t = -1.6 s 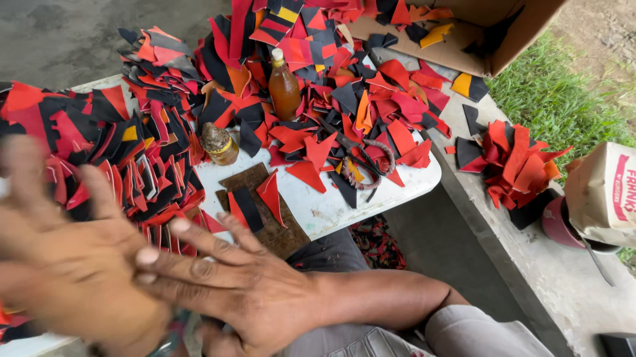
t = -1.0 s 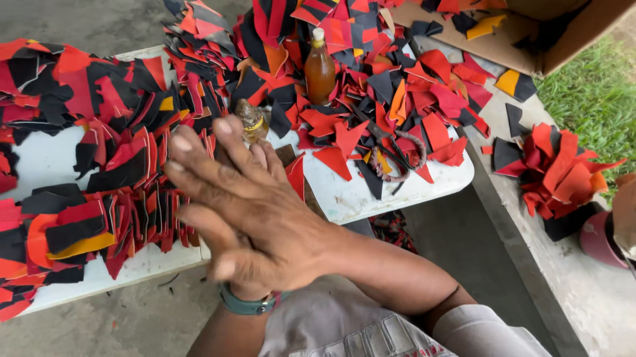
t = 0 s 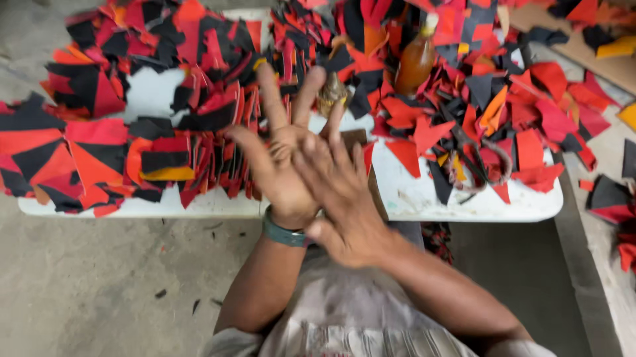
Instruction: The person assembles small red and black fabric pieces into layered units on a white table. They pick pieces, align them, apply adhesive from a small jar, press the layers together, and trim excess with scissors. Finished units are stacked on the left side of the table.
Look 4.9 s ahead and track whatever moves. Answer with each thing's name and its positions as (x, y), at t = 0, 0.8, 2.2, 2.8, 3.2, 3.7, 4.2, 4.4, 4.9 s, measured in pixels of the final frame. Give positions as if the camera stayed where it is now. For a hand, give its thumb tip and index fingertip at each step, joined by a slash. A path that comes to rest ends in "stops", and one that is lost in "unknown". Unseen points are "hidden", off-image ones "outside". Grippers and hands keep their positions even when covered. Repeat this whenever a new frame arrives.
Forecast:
black fabric piece with red stripe: (339, 164) (339, 164) (339, 164) (324, 162) (329, 164) (327, 162) (365, 203) (378, 205) (383, 248)
red triangular fabric piece: (369, 155) (369, 155) (369, 155) (362, 164) (361, 173) (408, 204) (403, 216) (404, 207) (451, 204)
left hand: (210, 130)/(256, 60) (253, 114)/(293, 75) (343, 170)/(324, 156) (338, 154)/(336, 145) (337, 159)/(324, 150) (336, 157)/(325, 150) (357, 215)/(388, 160) (369, 216)/(408, 165) (369, 251)/(405, 217)
right hand: (308, 224)/(299, 154) (312, 226)/(310, 156) (369, 157)/(373, 124) (360, 145)/(361, 131) (354, 157)/(357, 140) (416, 175)/(408, 174) (402, 183)/(397, 181) (408, 171)/(400, 172) (444, 160)/(432, 167)

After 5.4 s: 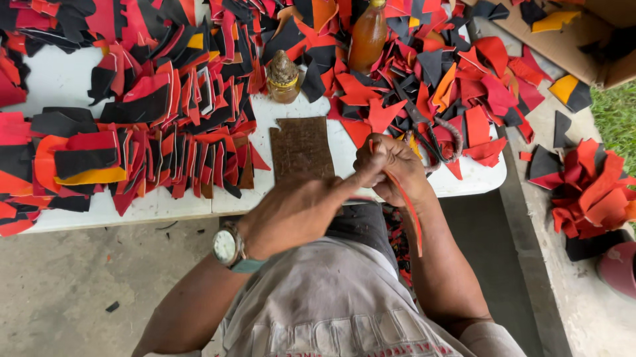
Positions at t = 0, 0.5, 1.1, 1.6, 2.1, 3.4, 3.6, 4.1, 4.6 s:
black fabric piece with red stripe: (356, 202) (365, 205) (375, 207) (386, 212) (395, 216) (318, 166) (318, 150) (309, 149) (310, 179)
red triangular fabric piece: (401, 193) (400, 179) (404, 182) (391, 172) (394, 171) (345, 195) (338, 180) (335, 185) (343, 175)
left hand: (335, 196)/(379, 153) (346, 214)/(404, 184) (357, 211)/(387, 164) (345, 206)/(397, 173) (363, 221)/(408, 184) (335, 189)/(327, 177) (331, 158)/(328, 167) (327, 164)/(319, 160) (319, 198)/(322, 169)
right hand: (384, 147)/(375, 161) (383, 133)/(372, 152) (388, 142)/(374, 154) (379, 141)/(373, 160) (386, 128)/(372, 149) (345, 178)/(362, 153) (349, 173)/(367, 147) (334, 191)/(332, 175) (341, 196)/(339, 159)

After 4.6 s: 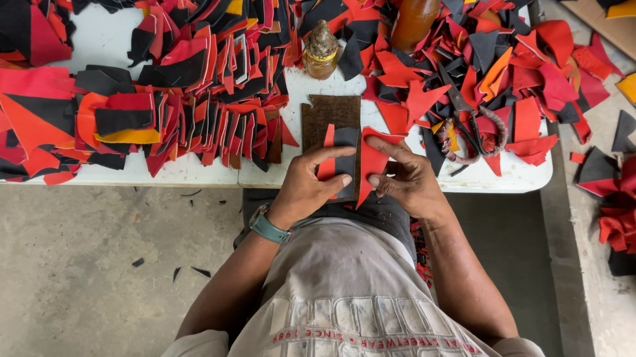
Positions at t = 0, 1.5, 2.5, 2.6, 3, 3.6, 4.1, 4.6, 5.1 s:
black fabric piece with red stripe: (340, 159) (337, 164) (338, 166) (338, 166) (338, 167) (339, 163) (345, 156) (339, 156) (337, 175)
left hand: (348, 179)/(354, 150) (348, 185)/(351, 142) (349, 186)/(351, 144) (350, 186)/(351, 145) (349, 185)/(350, 145) (352, 179)/(353, 143) (357, 164)/(340, 123) (347, 163)/(323, 116) (351, 155)/(355, 133)
right hand: (370, 180)/(371, 142) (365, 188)/(369, 137) (365, 192)/(369, 137) (365, 192)/(368, 137) (365, 191)/(368, 137) (365, 190)/(370, 139) (373, 163)/(384, 136) (364, 163)/(401, 124) (362, 175)/(376, 131)

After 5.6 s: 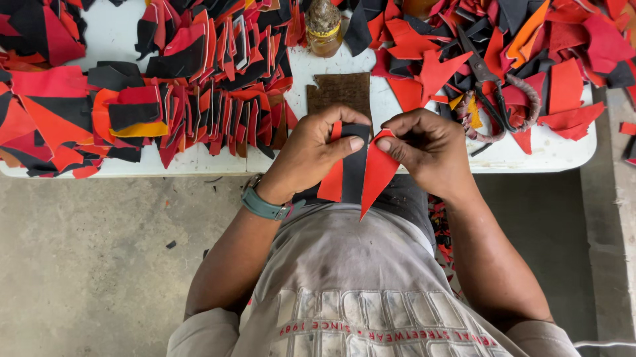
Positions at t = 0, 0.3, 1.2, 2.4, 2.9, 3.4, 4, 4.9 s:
black fabric piece with red stripe: (347, 166) (345, 168) (344, 170) (359, 102) (367, 103) (365, 101) (361, 103) (351, 118)
red triangular fabric piece: (380, 167) (378, 168) (375, 170) (405, 92) (414, 101) (410, 100) (405, 97) (385, 106)
left hand: (361, 142)/(368, 127) (360, 145)/(365, 121) (362, 138)/(366, 129) (372, 140)/(364, 106) (375, 138)/(367, 108) (373, 132)/(358, 100) (368, 142)/(354, 88) (358, 136)/(354, 128)
right hand: (380, 142)/(385, 129) (379, 147)/(392, 120) (377, 147)/(382, 134) (399, 133)/(399, 122) (403, 141)/(400, 127) (395, 133)/(390, 129) (386, 148)/(386, 136) (378, 148)/(378, 138)

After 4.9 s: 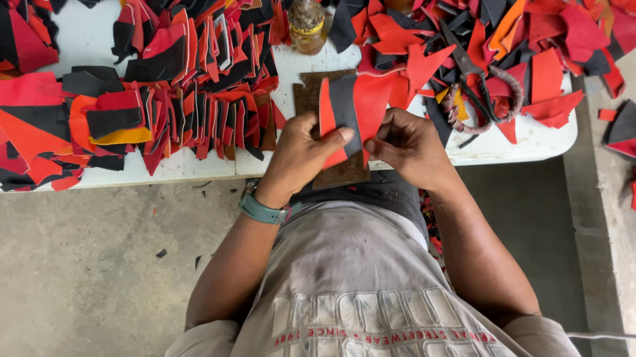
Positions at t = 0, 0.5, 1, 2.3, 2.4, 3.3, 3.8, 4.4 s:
black fabric piece with red stripe: (340, 115) (342, 114) (343, 108) (327, 91) (325, 90) (334, 103) (315, 53) (392, 77)
red triangular fabric piece: (373, 101) (379, 102) (380, 101) (349, 89) (348, 88) (356, 101) (314, 12) (394, 31)
large scissors with wrapped handles: (473, 83) (473, 83) (473, 83) (473, 83) (473, 83) (478, 76) (507, 56) (442, 106)
left hand: (348, 133)/(343, 125) (357, 121)/(354, 120) (356, 125)/(345, 132) (329, 121)/(329, 96) (331, 122)/(327, 94) (334, 110)/(322, 90) (328, 57)/(323, 43) (400, 84)/(398, 75)
right hand: (368, 144)/(367, 133) (379, 114)/(370, 104) (365, 125)/(379, 134) (329, 124)/(339, 100) (329, 131)/(339, 106) (479, 107)/(494, 81) (500, 94)/(502, 77) (424, 118)/(415, 127)

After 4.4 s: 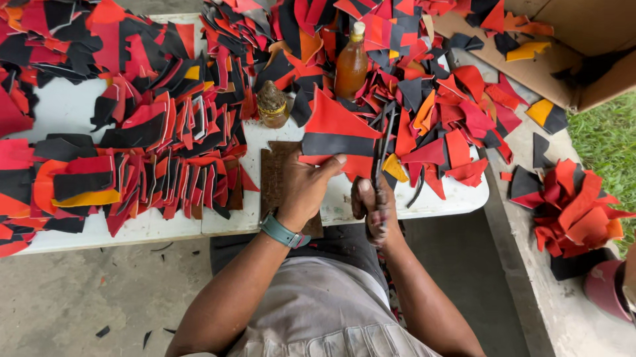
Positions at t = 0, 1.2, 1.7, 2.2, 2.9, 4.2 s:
black fabric piece with red stripe: (337, 152) (326, 157) (314, 148) (283, 101) (290, 96) (327, 182)
red triangular fabric piece: (336, 119) (326, 133) (310, 119) (272, 71) (278, 64) hidden
large scissors with wrapped handles: (379, 174) (384, 153) (391, 143) (346, 172) (337, 173) (373, 148)
left hand: (343, 157)/(342, 150) (333, 184)/(308, 132) (333, 183)/(336, 149) (322, 133)/(314, 110) (323, 126)/(315, 99) (325, 191)/(316, 137)
right hand: (365, 183)/(360, 190) (340, 170)/(360, 169) (346, 168)/(362, 161) (335, 187)/(329, 193) (321, 187)/(320, 184) (347, 188)/(358, 167)

